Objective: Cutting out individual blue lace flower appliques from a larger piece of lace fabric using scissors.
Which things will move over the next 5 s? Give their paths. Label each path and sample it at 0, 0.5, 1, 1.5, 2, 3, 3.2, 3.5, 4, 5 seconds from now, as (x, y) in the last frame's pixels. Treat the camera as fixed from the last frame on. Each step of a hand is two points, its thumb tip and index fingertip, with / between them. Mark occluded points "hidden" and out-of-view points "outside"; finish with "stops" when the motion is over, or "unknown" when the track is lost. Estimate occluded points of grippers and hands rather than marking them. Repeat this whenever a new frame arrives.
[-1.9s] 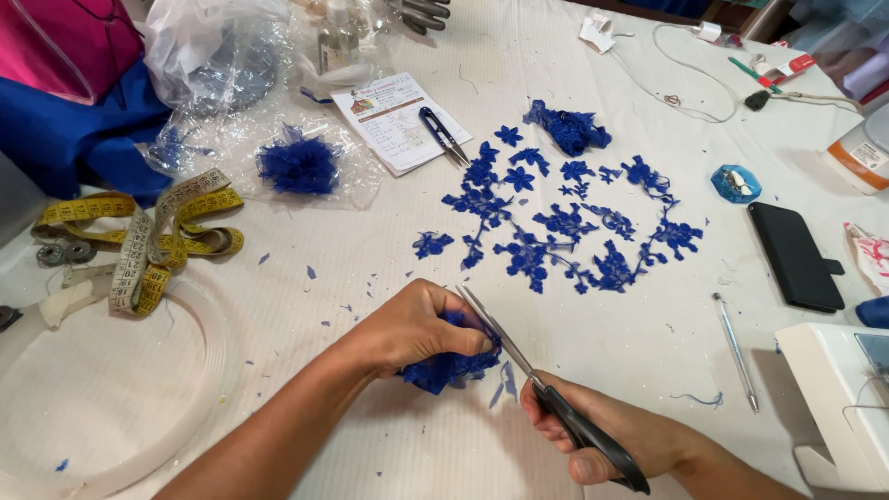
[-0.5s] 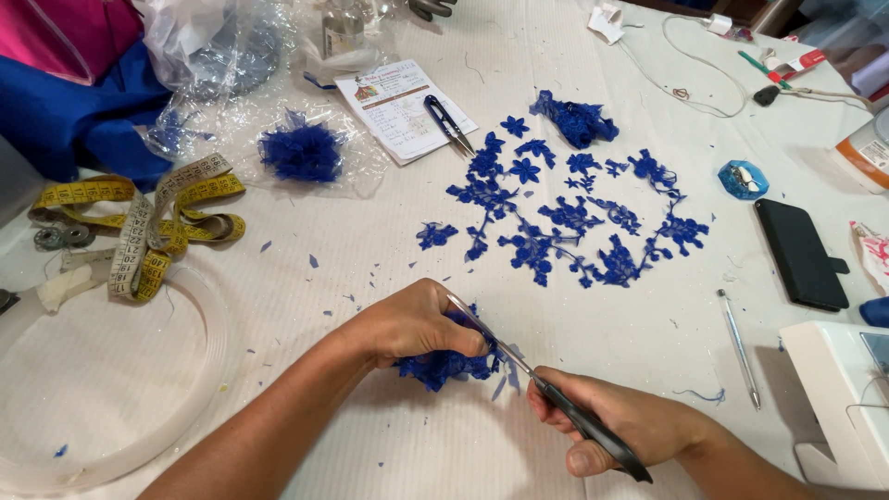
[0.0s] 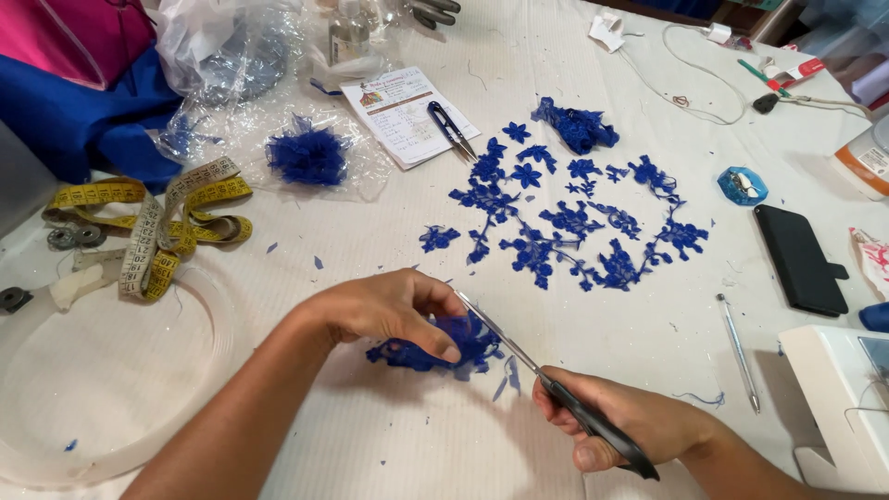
large black-handled scissors: (547, 383) (572, 398) (593, 394) (604, 401) (580, 400) (560, 395) (553, 396) (547, 394) (542, 396) (534, 396)
large piece of blue lace fabric: (444, 347) (460, 336) (483, 330) (487, 330) (483, 338) (463, 320) (458, 324) stops
left hand: (454, 354)/(465, 334) (434, 288)/(446, 278) (466, 348)/(463, 353) (481, 336)/(452, 347) (476, 304)/(484, 312) (488, 333)/(478, 275) (481, 344)/(477, 272) (473, 344)/(477, 271) (475, 349)/(476, 279) (477, 351)/(472, 290)
right hand: (571, 445)/(536, 417) (605, 451)/(559, 430) (643, 418)/(587, 434) (669, 439)/(598, 448) (624, 435)/(565, 441) (540, 408)/(546, 429) (555, 411)/(541, 428) (571, 453)/(532, 425) (561, 465)/(529, 428) (554, 467)/(526, 431)

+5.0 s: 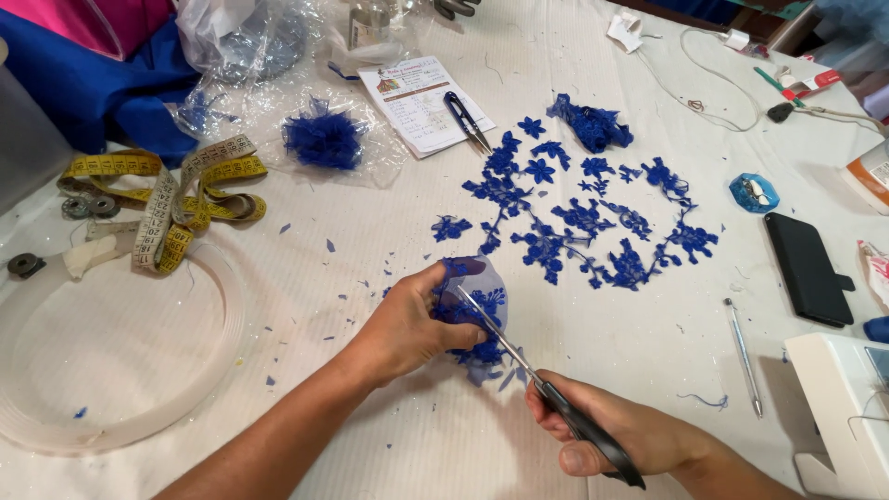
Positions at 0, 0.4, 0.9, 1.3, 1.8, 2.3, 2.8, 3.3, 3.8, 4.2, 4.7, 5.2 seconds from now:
large black-handled scissors: (542, 386) (541, 386) (548, 384) (548, 387) (544, 395) (530, 407) (525, 411) (528, 409) (529, 408) (523, 407) (522, 408) (534, 392)
large piece of blue lace fabric: (469, 315) (468, 315) (468, 315) (467, 315) (465, 322) (457, 339) (458, 342) (459, 337) (460, 336) (461, 339) (462, 339) (462, 329)
left hand: (488, 339)/(484, 279) (486, 340)/(485, 283) (480, 338)/(484, 270) (476, 339)/(487, 274) (477, 322)/(496, 277) (471, 337)/(484, 327) (472, 343)/(484, 332) (472, 337)/(484, 324) (475, 334)/(485, 321) (476, 338)/(488, 326) (478, 339)/(488, 326) (474, 308)/(483, 298)
right hand: (560, 456)/(530, 421) (559, 454)/(530, 419) (565, 452)/(535, 418) (567, 452)/(535, 421) (570, 456)/(532, 430) (570, 467)/(527, 444) (570, 474)/(529, 450) (567, 470)/(526, 446) (569, 470)/(530, 446) (564, 468)/(524, 443) (560, 470)/(522, 445) (562, 457)/(528, 428)

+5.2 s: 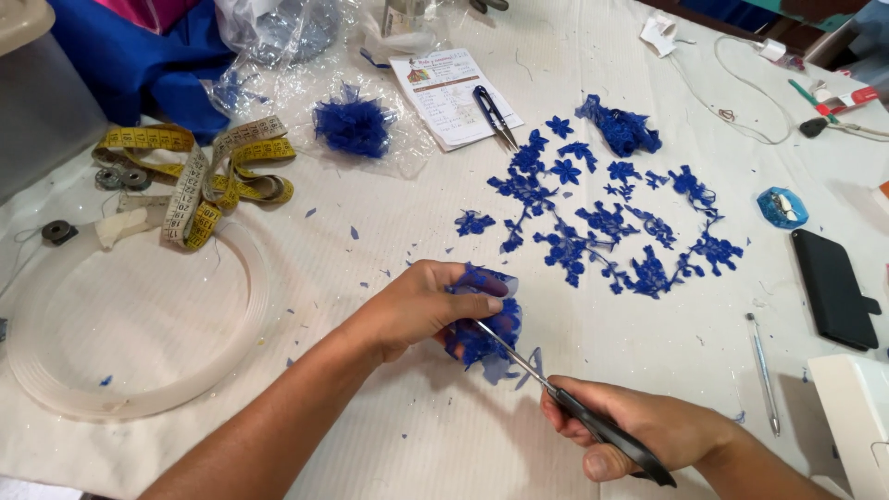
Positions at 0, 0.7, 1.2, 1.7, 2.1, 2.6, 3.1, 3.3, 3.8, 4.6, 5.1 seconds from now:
large black-handled scissors: (554, 392) (568, 376) (561, 372) (551, 370) (546, 367) (549, 366) (549, 367) (549, 366) (551, 368) stops
left hand: (499, 303)/(507, 295) (493, 278)/(497, 267) (506, 313)/(495, 282) (505, 314)/(487, 282) (509, 316)/(487, 285) (509, 316)/(492, 283) (511, 317)/(492, 284) (512, 317)/(492, 285) (513, 318)/(494, 287) (508, 304)/(494, 280) (489, 296)/(481, 282)
right hand: (583, 458)/(544, 428) (579, 440)/(550, 411) (579, 436)/(541, 405) (569, 435)/(530, 398) (554, 436)/(530, 401) (561, 435)/(533, 400) (560, 431)/(529, 400) (563, 429)/(530, 399) (570, 432)/(529, 401) (569, 434)/(538, 406) (570, 424)/(537, 399)

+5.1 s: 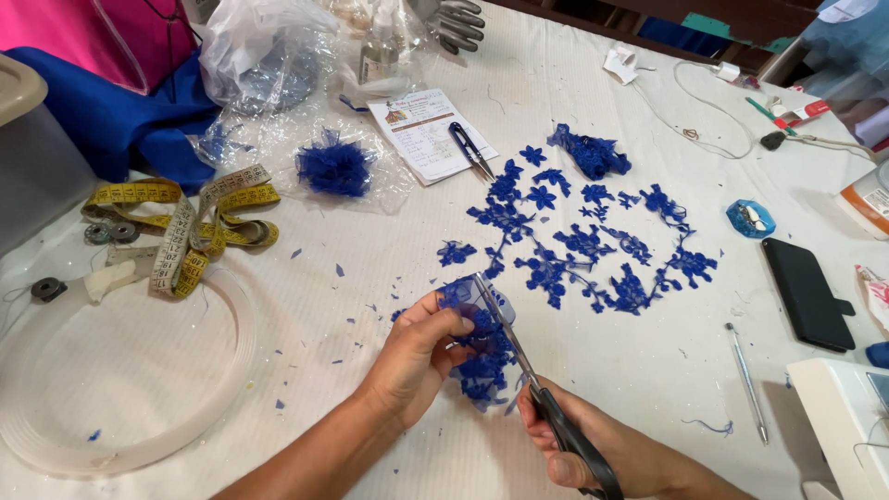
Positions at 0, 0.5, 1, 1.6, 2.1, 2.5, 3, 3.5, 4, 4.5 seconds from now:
large piece of blue lace fabric: (482, 347) (483, 348) (483, 348) (467, 339) (464, 335) (470, 342) (469, 343) (469, 343) (468, 339) (476, 339)
left hand: (469, 325)/(461, 312) (482, 324)/(477, 311) (483, 321)/(471, 312) (474, 327)/(469, 264) (475, 336)/(474, 274) (479, 349)/(484, 289) (476, 350)/(483, 278) (475, 349)/(481, 276) (473, 307)/(477, 271) (478, 314)/(467, 288)
right hand: (550, 448)/(523, 424) (546, 448)/(520, 420) (537, 447)/(520, 418) (557, 450)/(521, 428) (561, 466)/(526, 434) (559, 470)/(525, 437) (556, 474)/(528, 440) (552, 480)/(529, 442) (554, 465)/(524, 434) (550, 447)/(516, 418)

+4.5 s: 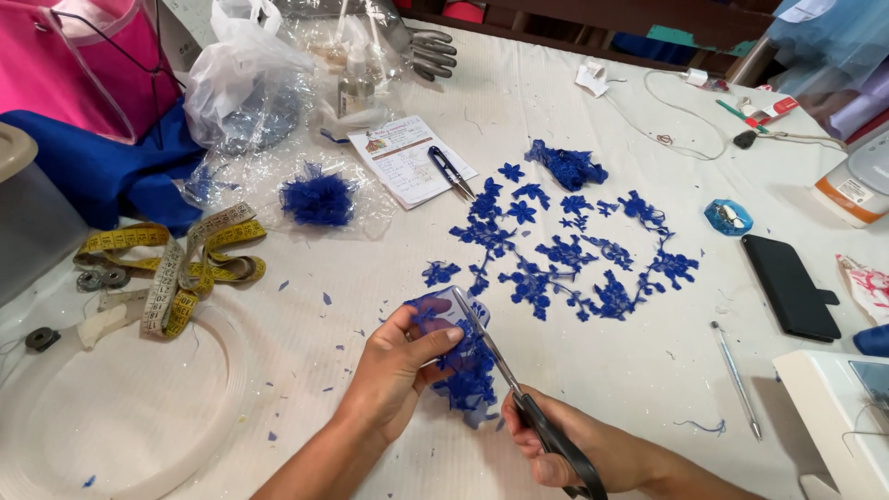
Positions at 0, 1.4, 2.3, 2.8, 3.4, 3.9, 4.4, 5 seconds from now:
large black-handled scissors: (520, 397) (510, 400) (511, 401) (509, 401) (517, 420) (515, 415) stops
large piece of blue lace fabric: (461, 356) (461, 365) (461, 366) (461, 366) (456, 383) (460, 383) (464, 379) (467, 379)
left hand: (460, 331)/(449, 307) (480, 350)/(452, 349) (481, 350)/(450, 348) (481, 351)/(452, 348) (448, 344)/(463, 327) (469, 356)/(468, 351) (471, 344)/(467, 346) (473, 342)/(469, 345)
right hand: (535, 457)/(506, 431) (519, 456)/(491, 431) (530, 461)/(493, 428) (519, 458)/(493, 432) (506, 421)/(511, 451) (512, 396)/(508, 443) (510, 402)/(501, 442) (511, 411)/(499, 437)

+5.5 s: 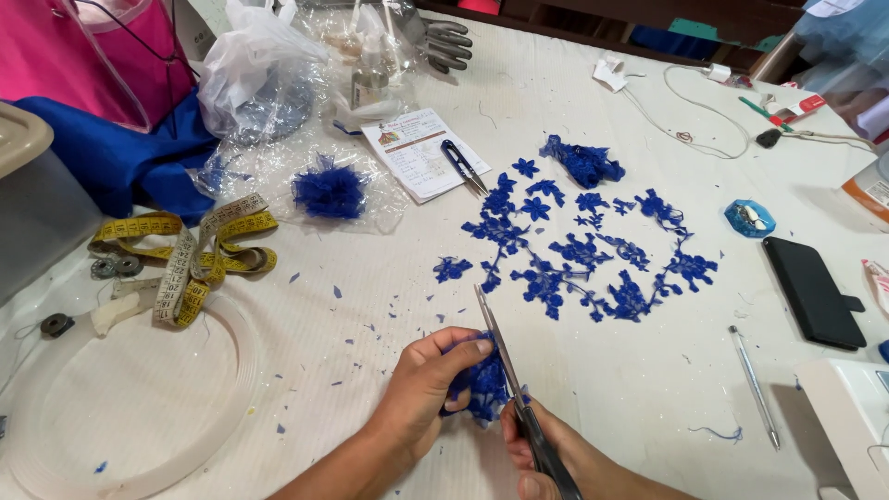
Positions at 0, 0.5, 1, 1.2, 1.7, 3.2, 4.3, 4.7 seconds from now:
large black-handled scissors: (522, 408) (521, 408) (519, 409) (519, 408) (519, 413) (561, 300) (562, 282) (557, 289)
large piece of blue lace fabric: (479, 379) (476, 380) (475, 381) (474, 381) (475, 382) (474, 374) (491, 332) (477, 345)
left hand: (489, 343)/(486, 346) (485, 339)/(483, 342) (482, 341)/(478, 345) (482, 340)/(479, 346) (478, 346)/(477, 347) (501, 340)/(500, 324) (476, 233)/(476, 292) (493, 306)/(492, 300)
right hand: (520, 469)/(502, 437) (519, 467)/(503, 439) (519, 475)/(503, 441) (517, 470)/(503, 440) (526, 478)/(505, 445) (565, 376)/(532, 329) (554, 363)/(524, 311) (556, 360)/(516, 299)

